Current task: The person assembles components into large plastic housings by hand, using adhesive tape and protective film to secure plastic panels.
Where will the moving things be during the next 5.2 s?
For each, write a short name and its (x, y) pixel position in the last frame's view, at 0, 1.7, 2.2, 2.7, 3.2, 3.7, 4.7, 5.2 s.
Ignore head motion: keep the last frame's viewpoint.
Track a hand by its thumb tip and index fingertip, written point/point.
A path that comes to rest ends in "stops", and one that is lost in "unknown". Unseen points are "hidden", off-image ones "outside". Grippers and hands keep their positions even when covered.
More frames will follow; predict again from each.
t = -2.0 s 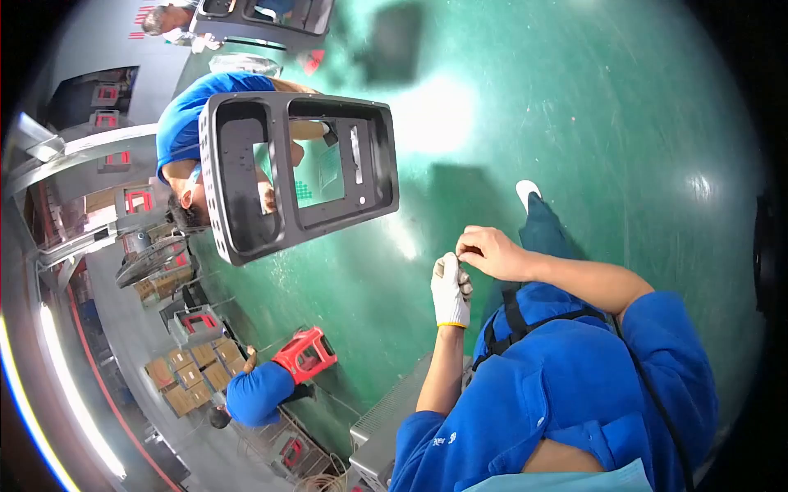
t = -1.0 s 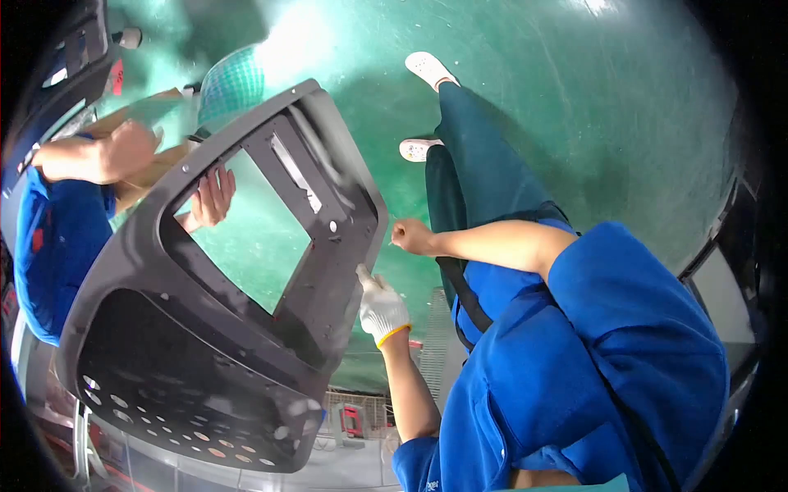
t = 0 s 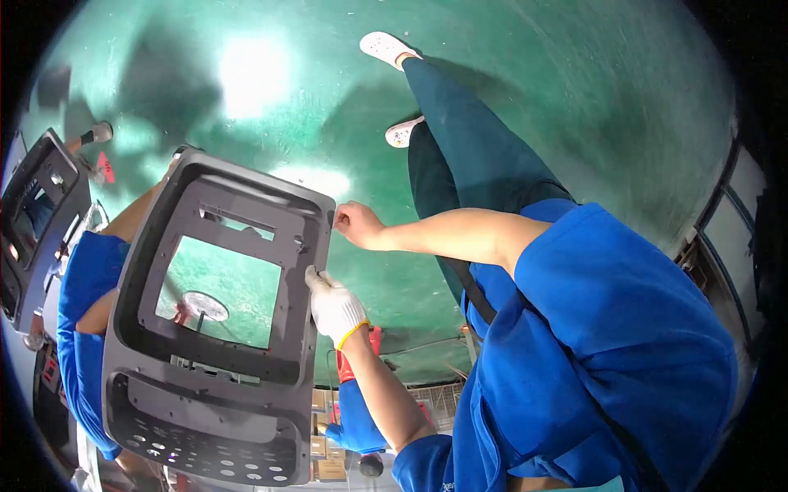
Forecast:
large gray plastic housing: (219, 322) (286, 346) (261, 349) (277, 355) stops
left hand: (324, 273)/(309, 269) (361, 275)/(363, 270) (337, 229)/(351, 216) (319, 170)/(338, 152) (357, 186)/(378, 159) (406, 232)/(440, 199) (324, 233)/(333, 219) (276, 214)/(294, 199)
right hand: (336, 225)/(337, 225) (351, 159)/(353, 162) (340, 211)/(340, 208) (320, 156)/(316, 153) (378, 175)/(374, 175) (446, 214)/(438, 214) (318, 237)/(315, 228) (263, 220)/(271, 206)

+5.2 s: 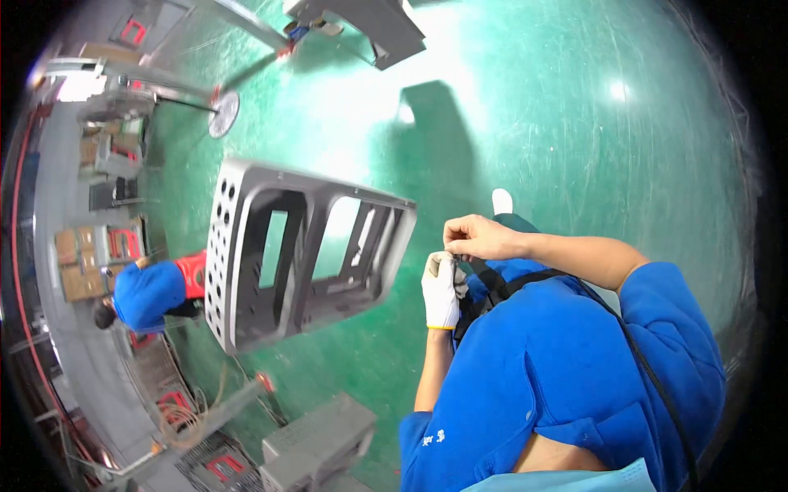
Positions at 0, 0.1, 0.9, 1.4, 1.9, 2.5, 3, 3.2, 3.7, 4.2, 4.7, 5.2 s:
large gray plastic housing: (357, 25) (357, 25) (357, 25) (357, 25) outside (325, 17) (322, 16) (321, 18) (317, 19) (313, 26) (316, 35) (304, 56)
small white plug: hidden hidden (497, 108) (449, 39) (460, 12) (492, 4) outside outside outside outside hidden hidden
left hand: (445, 253)/(452, 260) (454, 236)/(459, 244) (491, 104)/(498, 117) (438, 42)/(447, 53) (365, 18)/(369, 27) (313, 6)/(323, 20) (314, 19)/(327, 15) (314, 24)/(329, 19) (322, 24)/(330, 25) (326, 28)/(331, 25) (302, 28)/(312, 19) (278, 34)/(292, 27)
right hand: (448, 250)/(452, 251) (458, 232)/(463, 235) (499, 104)/(500, 110) (452, 33)/(453, 42) (466, 10)/(465, 14) (496, 3)/(496, 5) outside outside outside outside (418, 25)/(420, 28) (480, 73)/(482, 74)

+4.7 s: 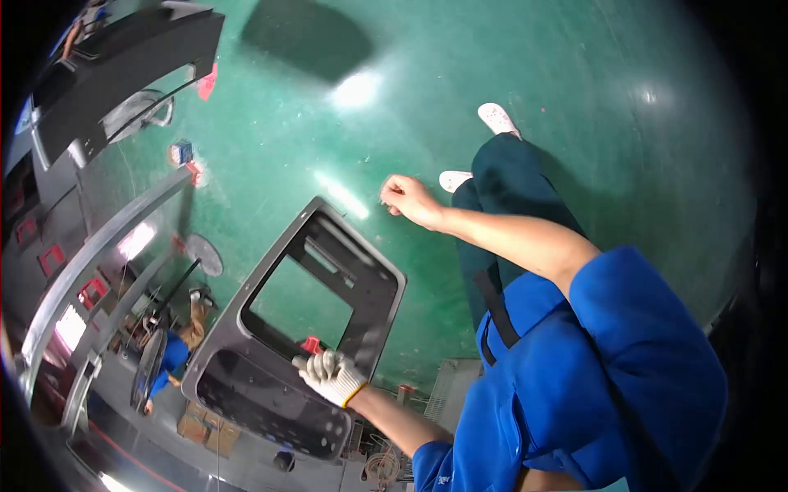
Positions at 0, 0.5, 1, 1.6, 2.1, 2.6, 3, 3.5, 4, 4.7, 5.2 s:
large gray plastic housing: (298, 332) (308, 342) (316, 336) (319, 356) (333, 357) stops
large gray plastic housing: (123, 76) (123, 76) (123, 76) (123, 76) (123, 76) (123, 76) (123, 76) (123, 76) (123, 76) (82, 117) (87, 116)
left hand: (297, 368)/(297, 363) (288, 388)/(285, 370) (426, 269)/(442, 262) (431, 285)/(440, 279) (446, 259)/(461, 244) (452, 212)/(485, 211) (423, 139)/(464, 142) (260, 62)/(274, 61) (130, 133)/(143, 126) (95, 179)/(101, 175) (92, 183)/(99, 178)
right hand: (379, 193)/(385, 198) (490, 193)/(493, 194) (469, 207)/(471, 207) (434, 250)/(436, 246) (461, 257)/(463, 253) (480, 218)/(474, 218) (460, 141)/(453, 138) (271, 47)/(280, 41) (119, 111)/(124, 106) (76, 173)/(71, 171) (79, 184)/(76, 183)

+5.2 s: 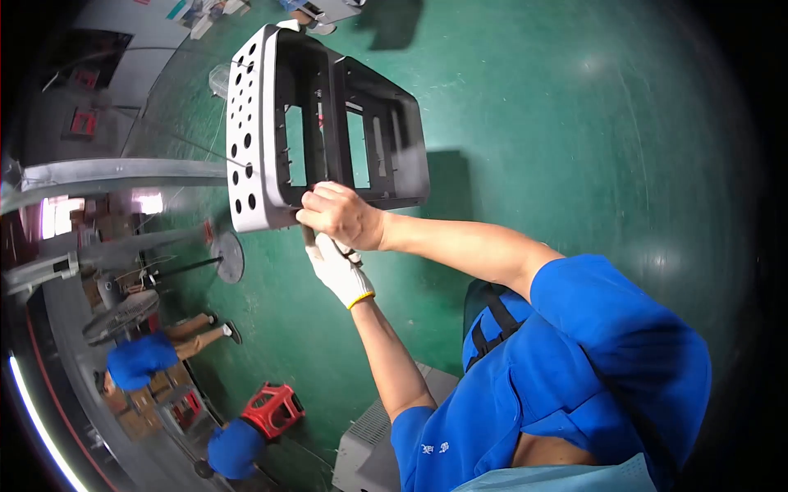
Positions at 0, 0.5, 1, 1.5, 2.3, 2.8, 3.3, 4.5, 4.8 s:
large gray plastic housing: (326, 133) (302, 161) (284, 192) (282, 228) (292, 222) (289, 247) (341, 253) (353, 274) (360, 271)
small white plug: hidden (502, 195) (539, 224) (562, 219) (511, 215) (421, 213) (417, 241) (413, 235) hidden
left hand: (320, 230)/(313, 220) (313, 251)/(296, 240) (301, 284)/(307, 290) (340, 319)/(332, 310) (400, 208)/(403, 215) (393, 202)/(393, 210) (405, 230)/(407, 246) (404, 230)/(415, 240) (415, 236)/(425, 242)
right hand: (316, 224)/(315, 220) (502, 196)/(500, 193) (538, 213)/(537, 218) (566, 216)/(566, 218) (514, 215)/(517, 213) (423, 214)/(426, 213) (420, 242)/(423, 240) (420, 245)/(420, 248) (423, 235)/(423, 236)

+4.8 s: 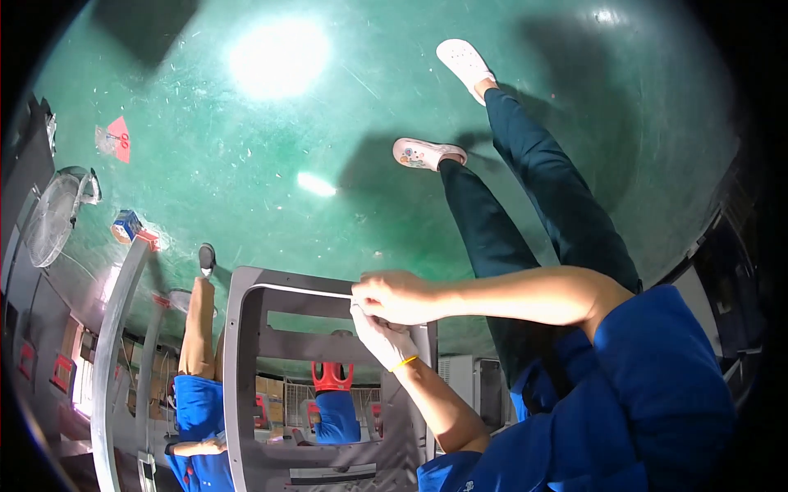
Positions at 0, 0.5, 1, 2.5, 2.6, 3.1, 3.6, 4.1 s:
large gray plastic housing: (330, 387) (345, 392) (358, 394) (375, 406) (376, 405) (381, 404) (386, 402) (392, 401)
small white plug: hidden hidden hidden (290, 326) (291, 326) (308, 327) (317, 320) hidden
left hand: (353, 304)/(370, 295) (370, 308)/(380, 304) (363, 323)/(389, 305) (382, 306)/(385, 295) (383, 306)/(386, 294) (382, 307)/(382, 294) (385, 304)/(392, 296) (393, 300)/(394, 291)
right hand: (363, 302)/(364, 301) (305, 284)/(309, 282) (314, 293)/(320, 286) (280, 344)/(279, 340) (281, 345)/(280, 341) (284, 343)/(285, 340) (288, 338)/(291, 336) (298, 339)/(298, 335)

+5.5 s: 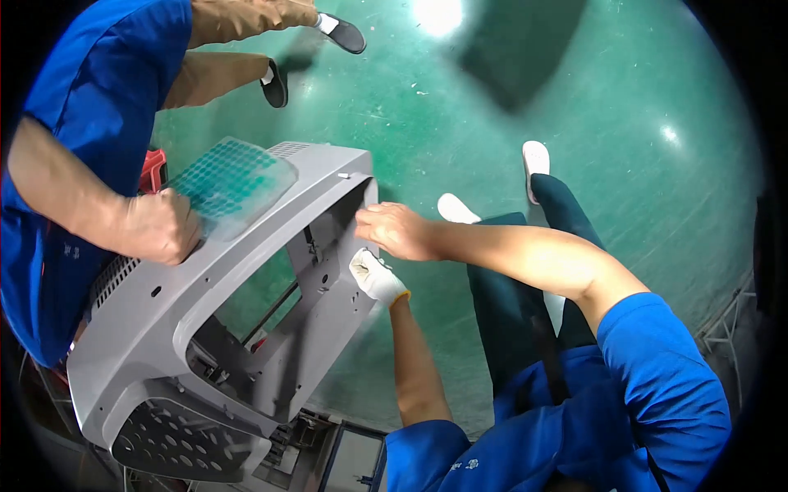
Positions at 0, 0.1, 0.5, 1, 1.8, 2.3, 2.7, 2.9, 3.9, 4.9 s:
large gray plastic housing: (222, 314) (225, 311) (212, 342) (220, 346) (215, 352) (216, 357) (216, 357) (216, 357) (228, 350) (226, 343)
small white plug: hidden hidden (343, 290) (269, 321) (246, 300) hidden hidden hidden hidden hidden
small white plug: hidden hidden hidden hidden hidden hidden hidden hidden (199, 357) (179, 325)
left hand: (364, 254)/(364, 253) (367, 252)/(368, 253) (345, 285)/(352, 283) (286, 296)/(293, 284) (294, 272)/(285, 244) (309, 281)/(319, 270) (389, 310)/(400, 309) (374, 321)/(383, 324) (230, 343)/(225, 325) (225, 330)/(220, 312)
right hand: (374, 243)/(369, 241) (373, 257)/(371, 253) (354, 295)/(350, 290) (284, 324)/(279, 321) (257, 301)/(253, 299) (324, 327)/(314, 321) (413, 362)/(404, 357) (392, 387)/(383, 390) (205, 357)/(202, 355) (183, 327)/(182, 322)

